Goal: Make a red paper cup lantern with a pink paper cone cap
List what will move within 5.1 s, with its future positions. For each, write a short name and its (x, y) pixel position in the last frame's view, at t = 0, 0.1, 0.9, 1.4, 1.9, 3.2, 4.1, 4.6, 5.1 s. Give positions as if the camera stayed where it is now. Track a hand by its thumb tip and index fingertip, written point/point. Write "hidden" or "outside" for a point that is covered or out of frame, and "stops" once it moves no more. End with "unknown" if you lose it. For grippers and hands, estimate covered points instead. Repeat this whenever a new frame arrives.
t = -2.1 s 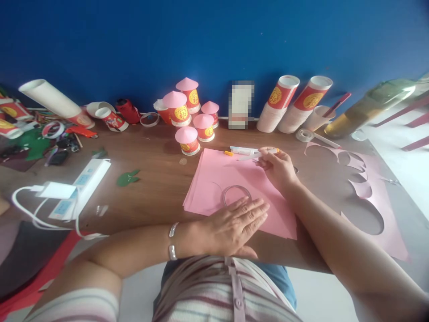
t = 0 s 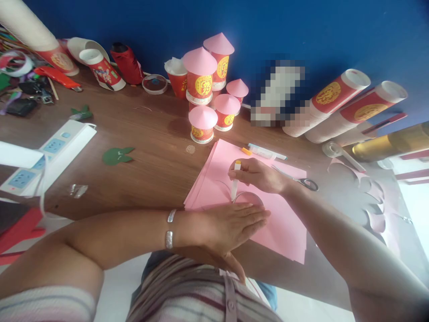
white marker pen with orange end: (236, 181) (237, 180) (275, 182) (293, 207) (288, 246) (277, 200) (275, 201) (275, 200) (238, 282)
left hand: (245, 274)/(268, 222) (246, 273)/(268, 222) (244, 277)/(268, 221) (238, 277)/(271, 221) (241, 274)/(275, 223) (245, 271)/(268, 224) (251, 220)/(253, 208) (249, 216)/(250, 207) (240, 215)/(253, 207)
right hand: (226, 174)/(235, 181) (227, 173)/(236, 181) (276, 172)/(274, 182) (297, 205)/(288, 209) (286, 250)/(281, 244) (257, 221)/(265, 201) (257, 220)/(262, 204) (256, 221)/(260, 204) (238, 308)/(235, 303)

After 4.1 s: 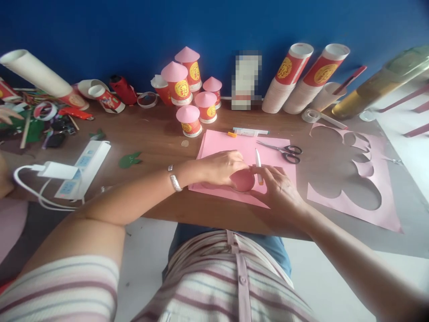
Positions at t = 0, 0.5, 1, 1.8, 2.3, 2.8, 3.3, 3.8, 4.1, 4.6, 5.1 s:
white marker pen with orange end: (259, 166) (258, 166) (232, 229) (217, 188) (218, 195) (229, 208) (245, 215) (257, 215) (315, 211) (254, 131) (251, 135)
left hand: (242, 187)/(243, 178) (241, 184)/(241, 178) (234, 186)/(244, 177) stops
right hand: (248, 186)/(249, 172) (247, 187)/(248, 173) (236, 246)/(232, 241) (216, 194)/(217, 196) (220, 203)/(220, 204) (233, 214)/(229, 215) (247, 216)/(243, 217) (259, 215)/(254, 217) (299, 206)/(296, 206) (259, 134)/(258, 132) (258, 136)/(254, 138)

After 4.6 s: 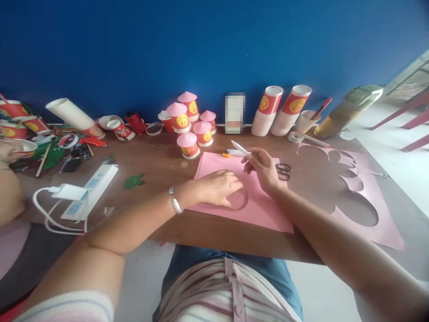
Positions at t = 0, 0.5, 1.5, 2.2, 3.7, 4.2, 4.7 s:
paper cup rim ring: (235, 198) (235, 198) (235, 198) (235, 198) (170, 170) (162, 170) (162, 170)
left hand: (232, 204)/(237, 194) (220, 185)/(227, 171) (223, 156)/(223, 156) (228, 158)/(227, 158) (174, 176)/(171, 161) outside/(194, 291) outside/(206, 287)
right hand: (248, 154)/(248, 152) (247, 155)/(245, 157) (249, 161)/(247, 161) (245, 159)/(242, 159) (248, 161)/(245, 159) (241, 168)/(240, 167) (237, 169)/(236, 160)

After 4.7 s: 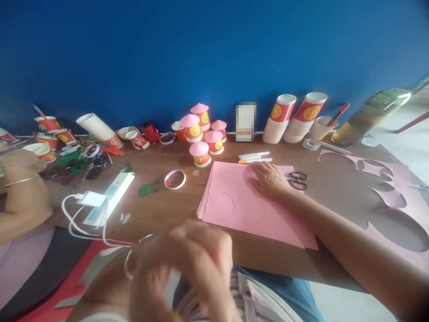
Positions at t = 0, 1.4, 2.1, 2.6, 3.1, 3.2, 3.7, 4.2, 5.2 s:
black-handled scissors: (293, 179) (283, 179) (281, 181) (281, 183) (282, 184) (282, 184) (281, 189) (282, 188) (288, 185)
pink paper sheet with a round hole: (255, 199) (254, 206) (255, 208) (255, 209) (257, 210) (257, 210) (255, 210) (254, 207) (251, 197)
left hand: outside/(236, 313) (214, 174)/(217, 173) (208, 181)/(206, 178) (206, 177)/(210, 170) (210, 176)/(211, 170) (210, 177)/(209, 170) (209, 181)/(208, 177) (211, 171)/(213, 172) (227, 193)/(227, 198)
right hand: (249, 178)/(248, 170) (298, 180)/(294, 181) (291, 185)/(288, 183) (286, 187)/(289, 187) (287, 191)/(290, 189) (288, 191)/(290, 190) (286, 197)/(288, 196) (286, 197)/(288, 198) (286, 191)/(283, 181)

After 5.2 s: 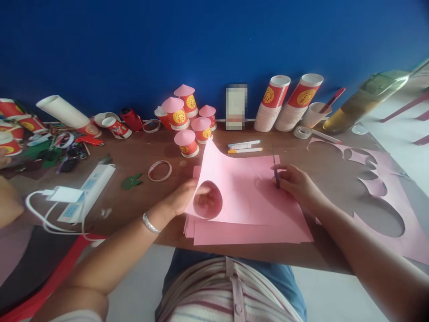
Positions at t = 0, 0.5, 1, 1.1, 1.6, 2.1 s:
black-handled scissors: (276, 174) (284, 169) (298, 166) (279, 178) (251, 182) (248, 184)
pink paper sheet with a round hole: (239, 188) (239, 184) (197, 148) (182, 136) (180, 136) (181, 144)
left hand: (213, 185)/(214, 190) (229, 190)/(230, 197) unknown
right hand: (274, 181)/(272, 171) (278, 174)/(280, 166) (289, 179)/(282, 168) (270, 188)/(263, 176) (245, 196)/(237, 186) (247, 202)/(237, 189)

